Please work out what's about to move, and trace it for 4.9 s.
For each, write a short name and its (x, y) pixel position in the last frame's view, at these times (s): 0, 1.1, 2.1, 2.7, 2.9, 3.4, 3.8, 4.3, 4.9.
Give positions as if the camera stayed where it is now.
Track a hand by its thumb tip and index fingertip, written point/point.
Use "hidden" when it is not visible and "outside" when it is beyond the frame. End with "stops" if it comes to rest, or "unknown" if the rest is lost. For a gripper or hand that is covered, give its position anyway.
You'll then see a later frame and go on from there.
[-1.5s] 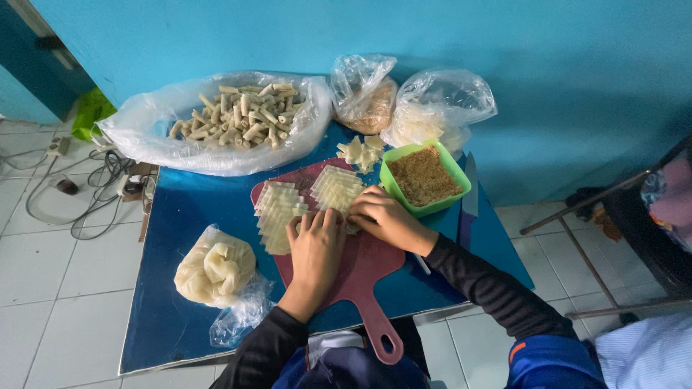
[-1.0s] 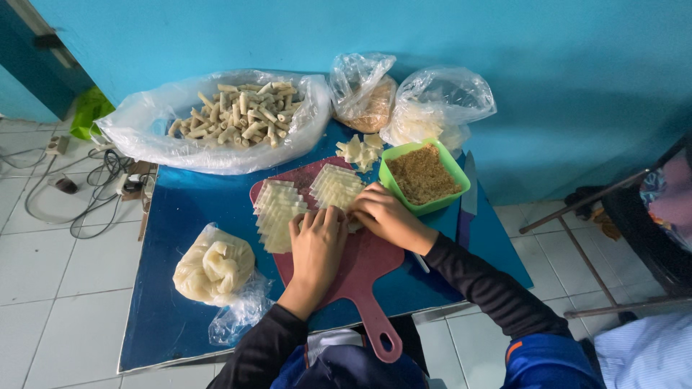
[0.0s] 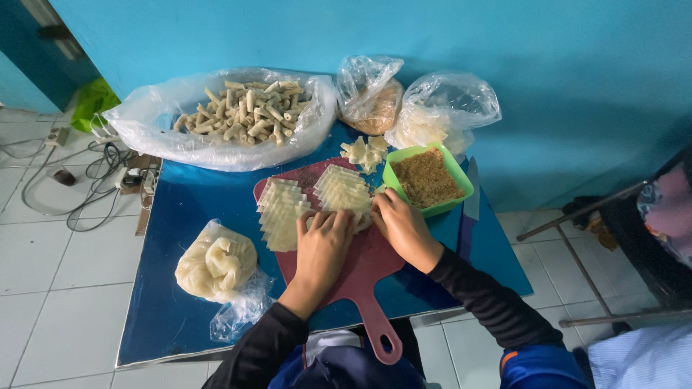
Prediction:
left hand: (352, 222)/(347, 216) (350, 240)/(359, 220) (342, 233)/(347, 221) (351, 226)/(352, 218) (353, 221)/(346, 216) (345, 214)/(340, 213) (347, 217)/(341, 216) (352, 221)/(343, 218) (345, 217)/(344, 205)
right hand: (373, 215)/(377, 209) (366, 213)/(365, 205) (367, 223)/(361, 216) (368, 222)/(358, 214) (375, 220)/(359, 208) (363, 215)/(357, 209) (358, 216)/(357, 208) (364, 221)/(360, 210) (360, 214)/(358, 205)

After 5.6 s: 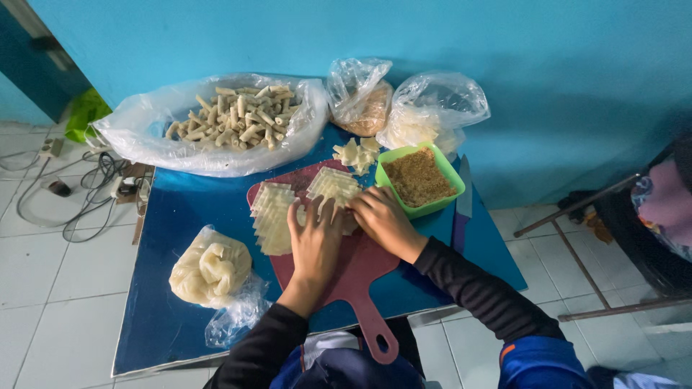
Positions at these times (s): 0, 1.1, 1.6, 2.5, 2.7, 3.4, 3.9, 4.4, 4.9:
thin pastry wrapper for a mini spring roll: (345, 209) (345, 182) hidden hidden hidden hidden hidden hidden hidden
left hand: (337, 223)/(338, 209) (332, 229)/(335, 224) (333, 225)/(334, 212) (336, 223)/(326, 221) (336, 223)/(329, 210) (330, 219)/(325, 210) (336, 216)/(328, 210) (337, 218)/(333, 209) (336, 239)/(346, 219)
right hand: (356, 214)/(350, 203) (348, 185)/(349, 178) (387, 143)/(389, 141) (404, 183)/(408, 182) (403, 166)/(408, 167) (349, 225)/(343, 215) (348, 213)/(348, 207) (367, 216)/(363, 203) (358, 216)/(361, 208)

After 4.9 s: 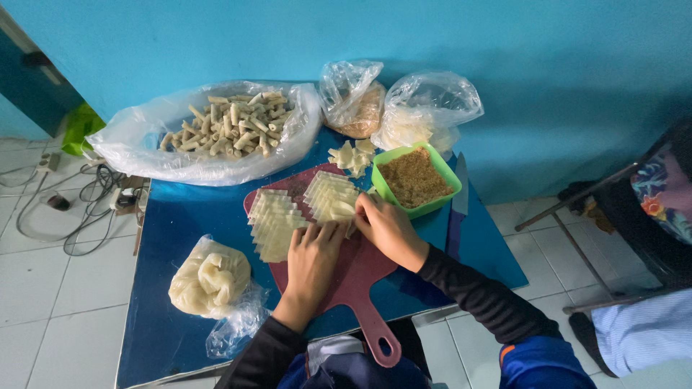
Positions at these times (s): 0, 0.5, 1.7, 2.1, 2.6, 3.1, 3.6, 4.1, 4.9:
thin pastry wrapper for a mini spring roll: (346, 223) (350, 226) (342, 220) (345, 217) (346, 218) (343, 215) (338, 213) (338, 213) (335, 203)
left hand: (336, 242)/(345, 222) (337, 244)/(346, 224) (340, 217)/(332, 213) (337, 224)/(339, 215) (341, 223)/(338, 223) (338, 222)/(335, 217) (333, 219)/(330, 211) (332, 219)/(331, 210) (326, 219)/(329, 199)
right hand: (357, 218)/(360, 210) (354, 218)/(352, 211) (351, 221)/(351, 213) (354, 217)/(349, 207) (356, 223)/(351, 213) (348, 217)/(348, 208) (349, 216)/(344, 204) (348, 217)/(344, 209) (352, 213)/(338, 198)

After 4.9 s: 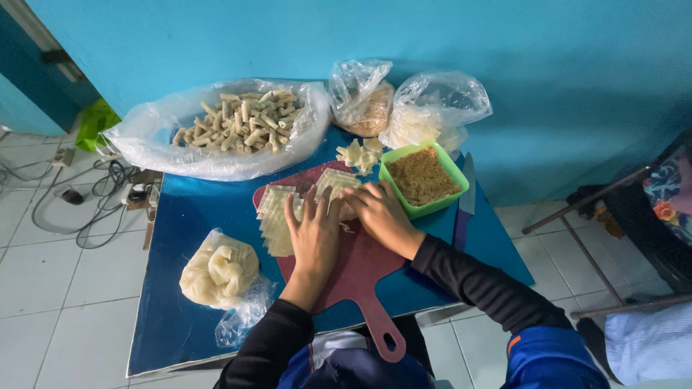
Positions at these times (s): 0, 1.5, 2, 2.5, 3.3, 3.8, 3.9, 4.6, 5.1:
thin pastry wrapper for a mini spring roll: (342, 201) (344, 150) hidden hidden hidden hidden hidden hidden hidden
thin pastry wrapper for a mini spring roll: (279, 239) (279, 239) (285, 219) (299, 230) (299, 230) (292, 235) stops
left hand: (332, 217)/(336, 197) (342, 224)/(342, 214) (317, 237)/(315, 213) (275, 242)/(271, 233) (293, 245)/(278, 246) (294, 243)/(278, 250) (293, 240)/(278, 249) (291, 242)/(278, 244) (284, 245)/(277, 234)
right hand: (358, 211)/(344, 196) (348, 173)/(348, 172) (417, 163)/(414, 168) (417, 188)/(415, 183) (322, 198)/(325, 197) (304, 240)/(298, 234) stops

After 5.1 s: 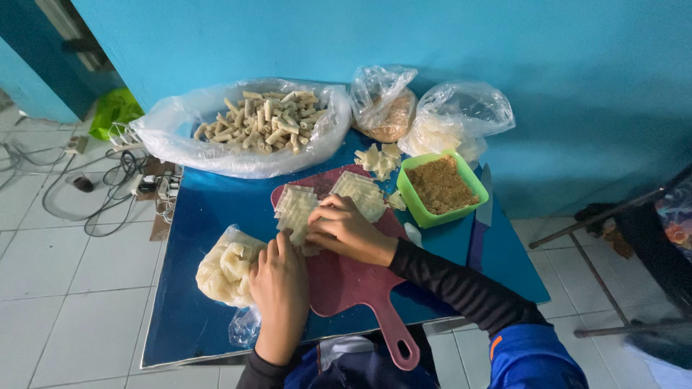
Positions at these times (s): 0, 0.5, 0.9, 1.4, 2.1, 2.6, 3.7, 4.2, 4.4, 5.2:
left hand: (294, 246)/(288, 234) (304, 241)/(299, 227) (310, 244)/(309, 230) (313, 244)/(305, 228) (310, 244)/(303, 237) (302, 258)/(312, 237) (304, 236)/(299, 236) (308, 244)/(303, 243) (310, 239)/(301, 239) (303, 238)/(299, 236)
right hand: (315, 241)/(312, 234) (331, 223)/(326, 217) (332, 229)/(336, 222) (321, 235)/(318, 226) (327, 241)/(319, 238) (328, 239)/(320, 235) (316, 233)/(312, 226) (320, 242)/(317, 232) (319, 237)/(314, 228) (318, 238)/(313, 226)

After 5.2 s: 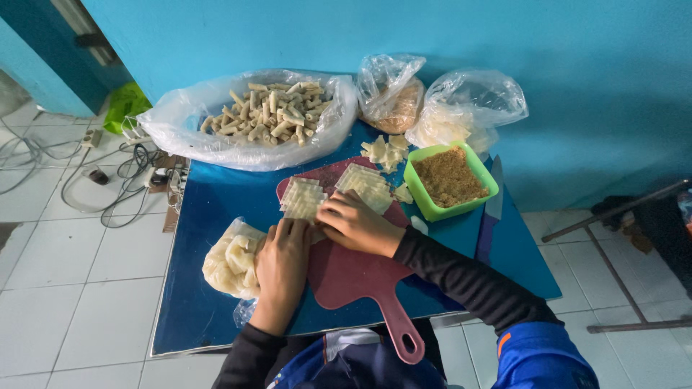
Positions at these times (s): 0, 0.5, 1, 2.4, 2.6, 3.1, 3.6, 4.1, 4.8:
thin pastry wrapper for a mini spring roll: (314, 226) (313, 222) (307, 214) (339, 208) hidden hidden hidden hidden hidden
left hand: (310, 230)/(305, 228) (304, 234)/(304, 227) (299, 237)/(295, 206) (297, 258)/(301, 231) (308, 246)/(305, 233) (309, 246)/(310, 233) (300, 240)/(292, 233) (303, 237)/(288, 238) (305, 238)/(290, 239)
right hand: (325, 231)/(320, 218) (321, 223)/(318, 214) (325, 222)/(311, 209) (339, 203)/(341, 200) (322, 116)/(324, 102) (453, 165)/(454, 168) (436, 194)/(438, 190) (443, 176)/(446, 174) (313, 230)/(314, 225)

